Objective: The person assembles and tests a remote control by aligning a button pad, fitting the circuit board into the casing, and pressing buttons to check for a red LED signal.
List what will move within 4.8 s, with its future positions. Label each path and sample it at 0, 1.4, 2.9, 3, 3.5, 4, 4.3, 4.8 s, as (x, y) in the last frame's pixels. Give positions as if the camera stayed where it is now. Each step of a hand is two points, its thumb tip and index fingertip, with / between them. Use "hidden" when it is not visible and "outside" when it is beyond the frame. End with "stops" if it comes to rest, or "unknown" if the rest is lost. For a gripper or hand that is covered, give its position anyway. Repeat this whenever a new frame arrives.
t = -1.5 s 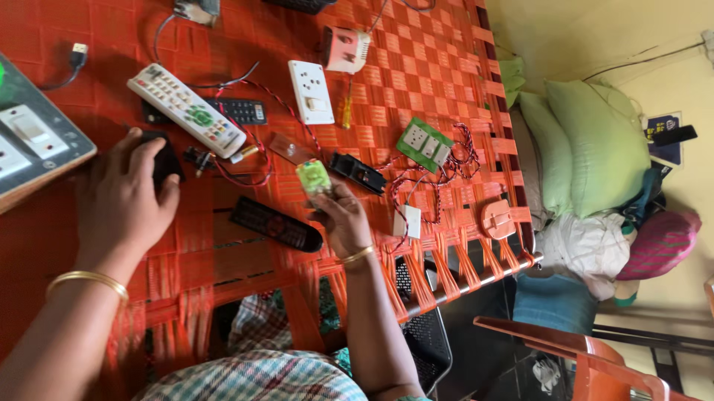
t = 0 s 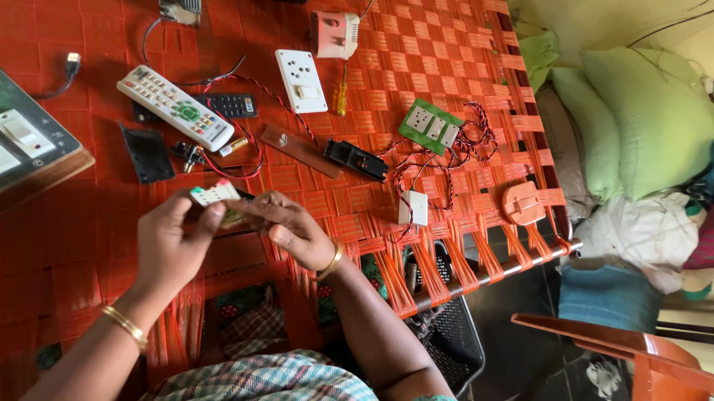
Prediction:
white and green rubber button pad: (219, 196) (265, 193) (259, 198) (259, 198) (266, 196) (267, 202) stops
black remote front casing: (243, 221) (243, 221) (258, 203) stops
left hand: (221, 208)/(217, 201) (232, 197)/(234, 189) (237, 225)/(225, 176) (237, 225)/(225, 177) (238, 225)/(225, 175) (240, 225)/(228, 174) (243, 222)/(230, 188) (231, 208)/(226, 203)
right hand: (275, 236)/(242, 206) (305, 193)/(300, 184) (297, 216)/(295, 202) (297, 215)/(296, 203) (300, 208)/(304, 200) (293, 214)/(297, 206) (293, 217)/(296, 211) (295, 220)/(296, 211)

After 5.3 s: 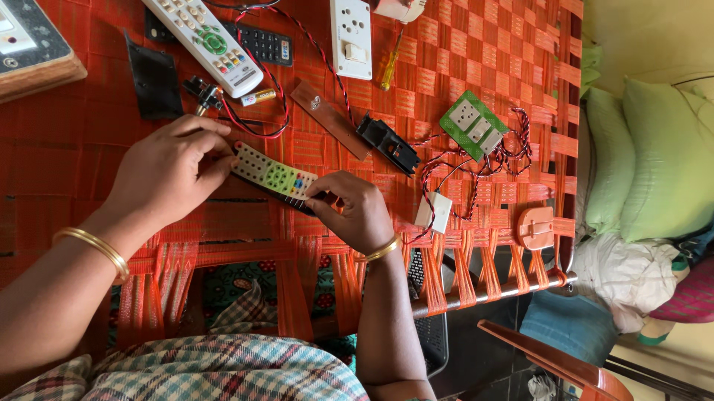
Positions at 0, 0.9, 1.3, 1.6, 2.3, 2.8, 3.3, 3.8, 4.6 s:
white and green rubber button pad: (273, 175) (272, 177) (271, 178) (273, 179) (267, 171) (263, 172) (250, 176) (269, 189) (269, 181)
black remote front casing: (276, 189) (275, 179) (275, 180) (277, 182) (269, 173) (266, 175) (254, 179) (269, 187) (269, 180)
left hand: (230, 164)/(219, 151) (227, 169)/(220, 162) (225, 167)/(221, 151) (237, 196)/(252, 161) (227, 188)/(250, 178) (228, 180)/(226, 118) (217, 162)/(230, 147) (246, 177)/(248, 162) (246, 185)/(238, 171)
right hand: (309, 204)/(312, 193) (311, 207)/(309, 198) (329, 196)/(317, 190) (298, 205)/(296, 191) (272, 195)/(276, 189) (264, 196)/(278, 164) (254, 198)/(265, 170) (271, 183)/(281, 175) (273, 178)/(284, 175)

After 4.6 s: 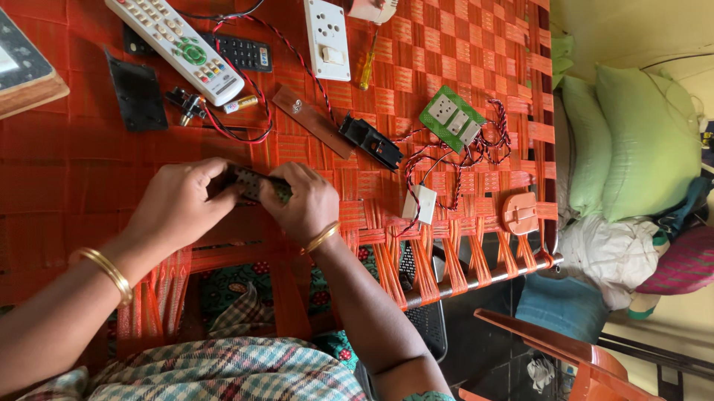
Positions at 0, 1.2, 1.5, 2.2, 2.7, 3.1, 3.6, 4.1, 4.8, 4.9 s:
white and green rubber button pad: (260, 186) (264, 187) (266, 186) (219, 165) (244, 190) (244, 200) (244, 202) (230, 199) stops
black remote front casing: (260, 185) (263, 186) (265, 185) (227, 180) (251, 194) (249, 205) (249, 206) (240, 204) stops
left hand: (238, 191)/(229, 178) (234, 190)/(245, 161) (232, 187)/(246, 158) (179, 137)/(201, 143) (222, 185)/(231, 186) (221, 179)/(235, 164) (214, 169)/(233, 167) (218, 179)/(219, 178) stops
right hand: (264, 182)/(275, 179) (263, 201)/(270, 176) (268, 201)/(271, 177) (233, 226)/(234, 162) (253, 215)/(265, 169) (255, 215)/(254, 194) (254, 213)/(251, 198) (238, 216)/(244, 192) stops

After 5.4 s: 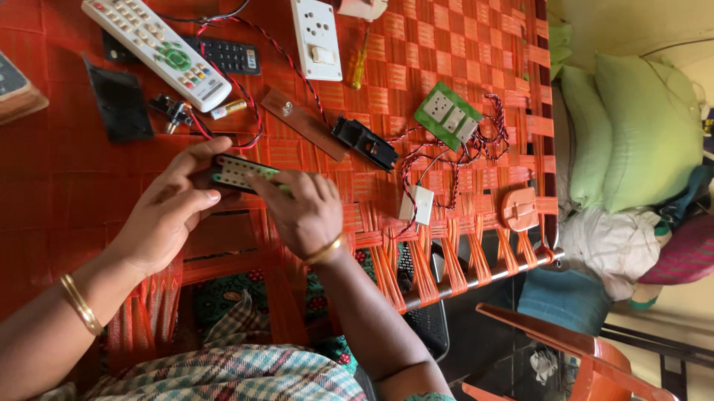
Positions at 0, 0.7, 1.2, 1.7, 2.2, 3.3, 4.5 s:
white and green rubber button pad: (248, 176) (238, 182) (241, 183) (244, 190) (244, 188) (238, 193) (220, 154)
black remote front casing: (252, 178) (238, 182) (241, 183) (242, 190) (244, 188) (240, 193) (221, 170)
left hand: (212, 197)/(227, 144) (200, 185)/(218, 152) (204, 188)/(226, 161) (221, 194)/(228, 163) (229, 197)/(229, 162) (237, 190)/(224, 182) (201, 163)/(206, 159)
right hand: (272, 195)/(251, 172) (250, 197)/(252, 171) (257, 198)/(262, 163) (254, 204)/(262, 188) (255, 199)/(262, 186) (256, 195)/(268, 198) (206, 225)/(223, 162)

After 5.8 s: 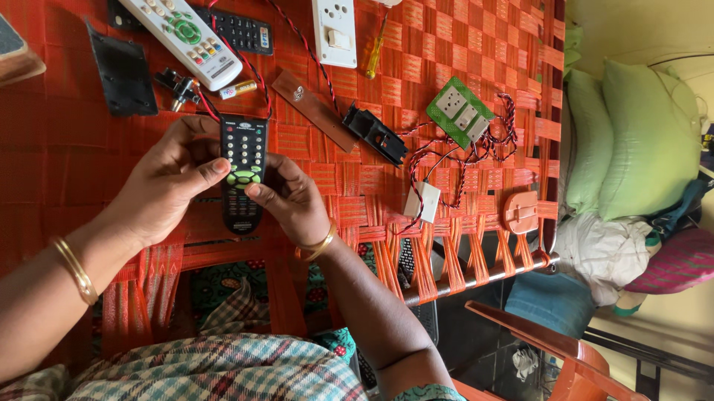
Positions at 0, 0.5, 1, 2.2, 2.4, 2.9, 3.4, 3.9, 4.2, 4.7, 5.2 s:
white and green rubber button pad: (243, 167) (246, 172) (246, 170) (235, 180) stops
black remote front casing: (242, 174) (245, 176) (244, 178) (236, 185) stops
left hand: (225, 163)/(223, 138) (224, 168)/(225, 141) (229, 177)/(222, 143) (206, 145)/(209, 144) (204, 143)/(212, 148) (201, 138)/(205, 147) (203, 139)/(210, 149) (196, 145)/(207, 143) (197, 146)/(206, 140) (215, 158)/(211, 143) (206, 137)/(224, 148)
right hand: (251, 189)/(249, 161) (253, 188)/(248, 160) (251, 189)/(250, 162) (244, 198)/(240, 172) (246, 197)/(241, 172) (245, 198)/(240, 175) (245, 197)/(240, 172) (239, 199)/(239, 174) (235, 196)/(244, 172) (239, 197)/(240, 174) (242, 196)/(245, 176)

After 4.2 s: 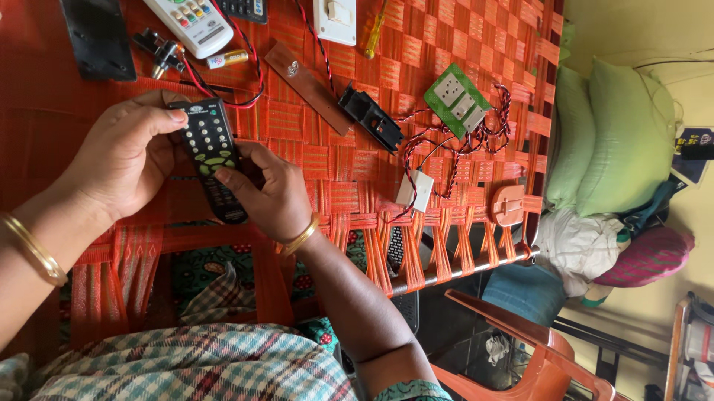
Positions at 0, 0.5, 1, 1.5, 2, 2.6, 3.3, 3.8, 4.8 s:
left hand: (177, 115)/(188, 109) (198, 129)/(193, 112) (188, 105)/(208, 119) (182, 97)/(204, 116) (173, 92)/(205, 118) (176, 94)/(203, 113) (185, 118)/(186, 115) (174, 130)/(191, 112) (191, 112)/(210, 130)
right hand: (219, 172)/(229, 147) (223, 174)/(225, 149) (227, 173)/(229, 152) (228, 173)/(226, 147) (227, 174)/(222, 145) (231, 174)/(225, 149) (215, 176)/(223, 152) (212, 179)/(224, 154) (234, 172)/(237, 152)

